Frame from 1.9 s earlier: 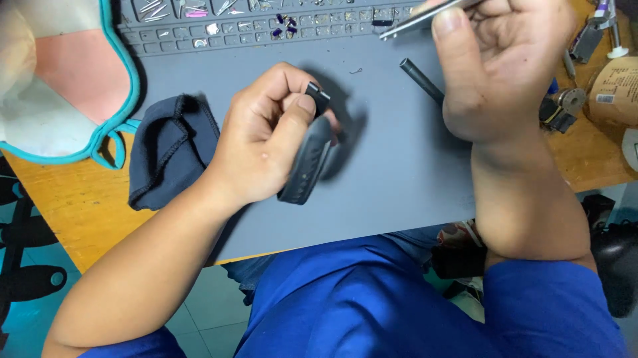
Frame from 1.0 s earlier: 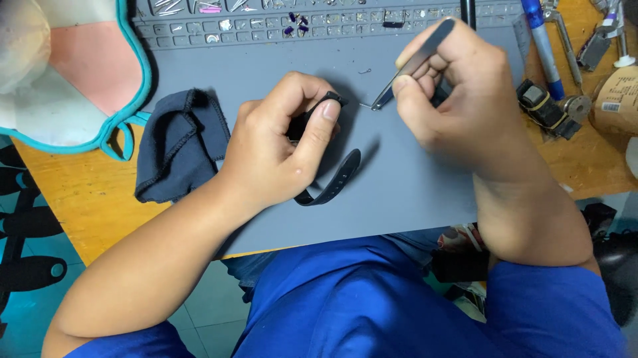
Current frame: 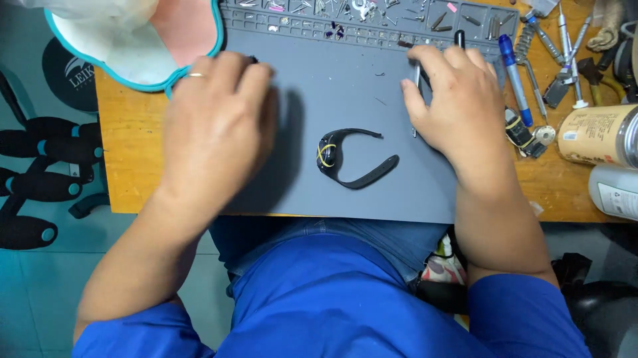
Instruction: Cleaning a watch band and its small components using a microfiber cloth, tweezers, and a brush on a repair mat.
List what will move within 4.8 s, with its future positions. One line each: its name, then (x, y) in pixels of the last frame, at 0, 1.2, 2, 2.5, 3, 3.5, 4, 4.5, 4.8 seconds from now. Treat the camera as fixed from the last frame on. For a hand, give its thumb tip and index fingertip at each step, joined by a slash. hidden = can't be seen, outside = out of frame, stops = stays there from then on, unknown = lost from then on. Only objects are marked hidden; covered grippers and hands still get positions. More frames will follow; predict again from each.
metal tweezers: (416, 97) hidden hidden (442, 56) stops
dark gray microfiber cloth: (253, 62) (301, 74) (369, 113) (354, 147) (357, 102) (347, 126) (360, 86) (382, 83) (377, 115)
left hand: (279, 94)/(270, 78) outside/(221, 16) (341, 97)/(354, 110) (362, 140)/(365, 142) (356, 97)/(347, 106) (356, 115)/(342, 119) (328, 68)/(316, 75) (354, 93)/(349, 94) (347, 94)/(357, 97)
right hand: (408, 83)/(411, 55) (388, 80)/(383, 71) (398, 95)/(398, 100) (376, 135)/(375, 148) (389, 94)/(393, 78) (378, 113)/(356, 94) (475, 60)/(441, 46) (455, 49)/(466, 4) (397, 89)/(385, 80)

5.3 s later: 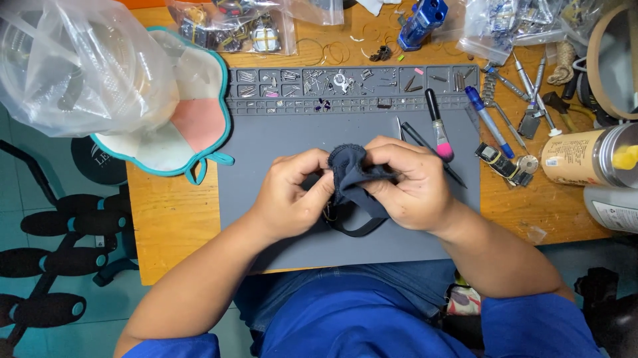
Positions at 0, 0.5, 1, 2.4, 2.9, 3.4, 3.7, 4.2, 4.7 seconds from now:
dark gray microfiber cloth: (357, 177) (365, 172) (367, 179) (363, 188) (366, 180) (366, 183) (366, 185) (362, 177) (366, 182)

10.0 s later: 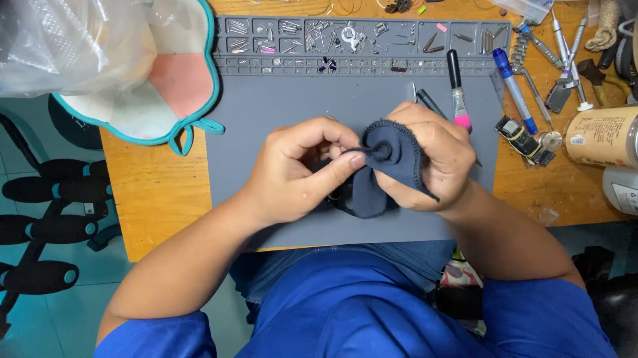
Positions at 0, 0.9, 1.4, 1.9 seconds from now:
dark gray microfiber cloth: (387, 163) (389, 162) (369, 154) (364, 156)
left hand: (359, 159)/(360, 151) (332, 148)/(349, 156) (352, 148)/(354, 138) (329, 129)/(330, 132)
right hand: (372, 152)/(384, 147) (390, 146)/(392, 150) (362, 150)/(370, 142) (379, 142)/(378, 134)

